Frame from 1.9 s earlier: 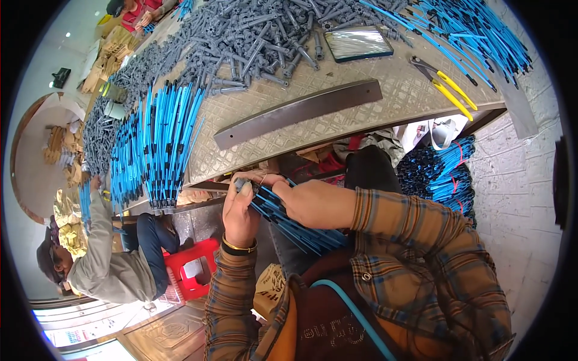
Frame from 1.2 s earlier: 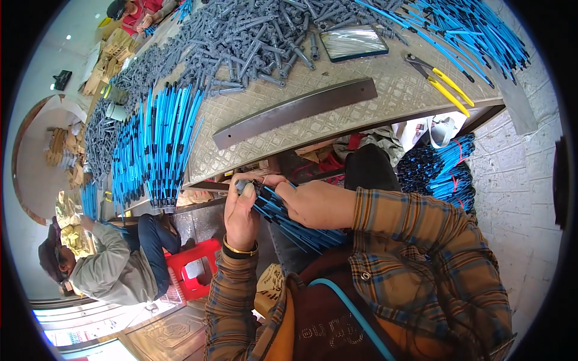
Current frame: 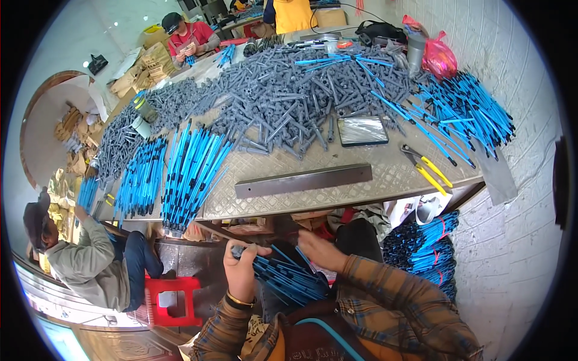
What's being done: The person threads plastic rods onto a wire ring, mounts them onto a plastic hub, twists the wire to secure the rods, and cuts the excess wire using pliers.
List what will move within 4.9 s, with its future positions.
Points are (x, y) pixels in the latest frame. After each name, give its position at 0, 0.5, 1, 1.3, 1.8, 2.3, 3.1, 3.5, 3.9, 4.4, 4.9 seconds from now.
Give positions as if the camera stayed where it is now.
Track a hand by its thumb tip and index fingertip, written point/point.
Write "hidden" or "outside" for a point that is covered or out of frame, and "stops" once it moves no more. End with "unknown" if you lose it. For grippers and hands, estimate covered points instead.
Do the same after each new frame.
bundle of blue rods with wire and grey hub: (282, 274) (267, 268) (266, 277) (273, 272) (281, 274) (286, 275) (290, 274) (289, 271) (287, 277) (284, 285) (286, 279)
yellow-handled pliers: (423, 166) (423, 166) (423, 166) (423, 166) (423, 166) (425, 159) (324, 223) (322, 221) (324, 233) (323, 272) (324, 262)
left hand: (254, 247)/(250, 250) (241, 241)/(232, 242) (277, 252)/(265, 247) (289, 250)/(279, 244) (299, 249)/(290, 244) (300, 245)/(293, 239) (298, 255)/(296, 243) (299, 256)/(297, 241) (298, 264)/(298, 245) (300, 280)/(302, 256) (299, 275)/(300, 247)
right hand: (299, 244)/(297, 238) (281, 253)/(276, 245) (275, 258)/(264, 244) (285, 248)/(283, 242) (364, 203)/(357, 186) (426, 171)/(431, 166) (341, 220)/(332, 211) (338, 219)/(328, 211) (353, 230)/(346, 222) (340, 295)/(321, 263) (344, 282)/(331, 244)

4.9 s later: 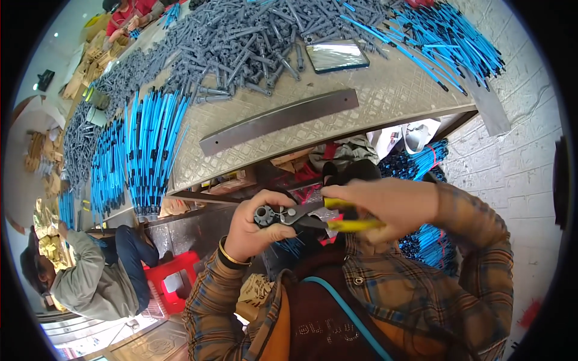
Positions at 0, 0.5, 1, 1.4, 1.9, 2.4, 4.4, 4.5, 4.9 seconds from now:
bundle of blue rods with wire and grey hub: (284, 242) (290, 237) (288, 246) (285, 232) (296, 244) (295, 241) stops
yellow-handled pliers: (325, 215) (338, 225) (340, 229) (327, 198) (347, 223) (347, 216) (348, 224) (347, 223) (341, 218)
left hand: (297, 234)/(292, 200) (309, 234)/(303, 198) (307, 238)/(303, 211) (295, 221)/(292, 192) (312, 240)/(310, 205) (312, 231)/(309, 206) (309, 231)/(306, 213) (309, 230)/(306, 212) (306, 223)/(301, 207)
right hand: (353, 235)/(330, 191) (357, 243)/(333, 251) (355, 250)/(340, 251) (357, 245)/(334, 218) (359, 221)/(362, 236) (360, 225)/(350, 229) (361, 231)/(348, 231) (361, 231)/(347, 232) (350, 229)/(345, 233)

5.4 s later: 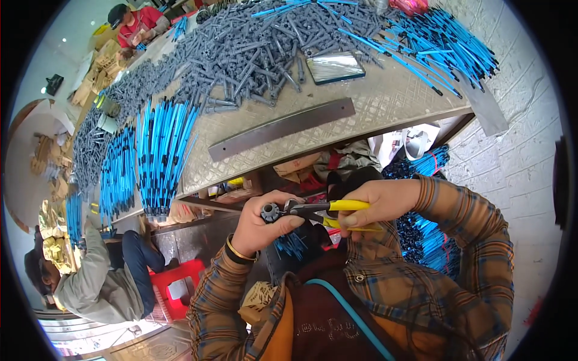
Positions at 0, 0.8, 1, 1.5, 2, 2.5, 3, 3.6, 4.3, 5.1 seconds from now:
yellow-handled pliers: (328, 213) (330, 217) (325, 213) (325, 203) (325, 195) (310, 207) (310, 208) (315, 218) (315, 220) (312, 226)
left hand: (301, 224)/(299, 204) (305, 229)/(302, 210) (303, 224)/(301, 207) (298, 208)/(298, 198) (301, 204)/(297, 191) (232, 208)/(278, 187) (271, 212)/(282, 188) (280, 228)/(280, 201) (284, 229)/(277, 205) (286, 234)/(281, 213)
right hand: (345, 225)/(342, 231) (345, 228)/(340, 229) (338, 228)/(334, 223) (334, 221)/(338, 208) (337, 214)/(344, 197) (323, 226)/(326, 214) (321, 227)/(326, 212) (330, 235)/(320, 228) (331, 238)/(321, 231) (320, 239)/(321, 236)

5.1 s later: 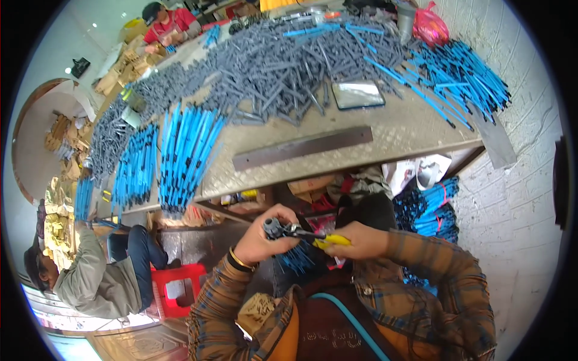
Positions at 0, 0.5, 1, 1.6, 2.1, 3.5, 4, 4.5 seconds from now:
yellow-handled pliers: (322, 240) (328, 228) (332, 226) (325, 239) (317, 242) (344, 224) (333, 245) (328, 250)
left hand: (297, 244)/(295, 223) (296, 243)/(297, 222) (298, 244)/(302, 220) (297, 235)/(297, 214) (299, 241)/(296, 216) (313, 234)/(314, 215) (305, 241)/(307, 218) (302, 242)/(308, 219)
right hand: (328, 253)/(329, 251) (336, 242)/(336, 234) (343, 242)/(341, 231) (326, 251)/(327, 256) (318, 256)/(322, 261) (360, 241)/(345, 212) (356, 259)/(335, 257) (354, 265)/(333, 262)

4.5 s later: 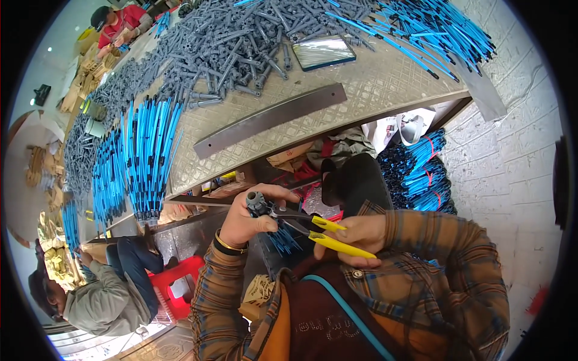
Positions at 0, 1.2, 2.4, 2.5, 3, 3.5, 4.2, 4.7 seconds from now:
bundle of blue rods with wire and grey hub: (276, 234) (279, 235) (282, 230) (283, 229) (277, 232) (284, 226) (221, 239) (230, 228)
yellow-handled pliers: (312, 228) (319, 209) (317, 202) (312, 197) (304, 201) (310, 189) (394, 78) (394, 78)
left hand: (281, 227)/(284, 199) (292, 227)/(293, 199) (290, 216)/(285, 201) (290, 212)/(283, 197) (276, 217)/(272, 193) (285, 207)/(282, 190) (203, 222)/(202, 198) (147, 209)/(151, 189)
right hand: (344, 243)/(321, 240) (337, 218)/(335, 226) (327, 218)/(337, 219) (325, 216)/(336, 214) (319, 220)/(326, 208) (327, 211)/(332, 198) (354, 148)/(348, 133) (295, 191)/(281, 167)

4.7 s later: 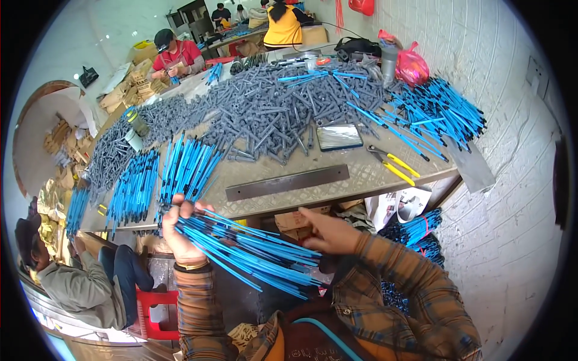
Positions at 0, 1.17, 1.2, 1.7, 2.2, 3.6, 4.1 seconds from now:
bundle of blue rods with wire and grey hub: (244, 250) (276, 289) (275, 289) (278, 297) (280, 304) (290, 290) (290, 291)
left hand: (185, 215)/(193, 202) (268, 284)/(275, 288) (268, 283)/(275, 287) (271, 297)/(280, 292) (272, 302)/(282, 295) (248, 182)/(251, 183) (230, 154)/(224, 148)
right hand: (298, 240)/(290, 221) (300, 294)/(273, 259) (302, 292)/(275, 258) (291, 301)/(275, 267) (291, 313)/(280, 293) (298, 293)/(295, 287) (299, 297)/(284, 289)

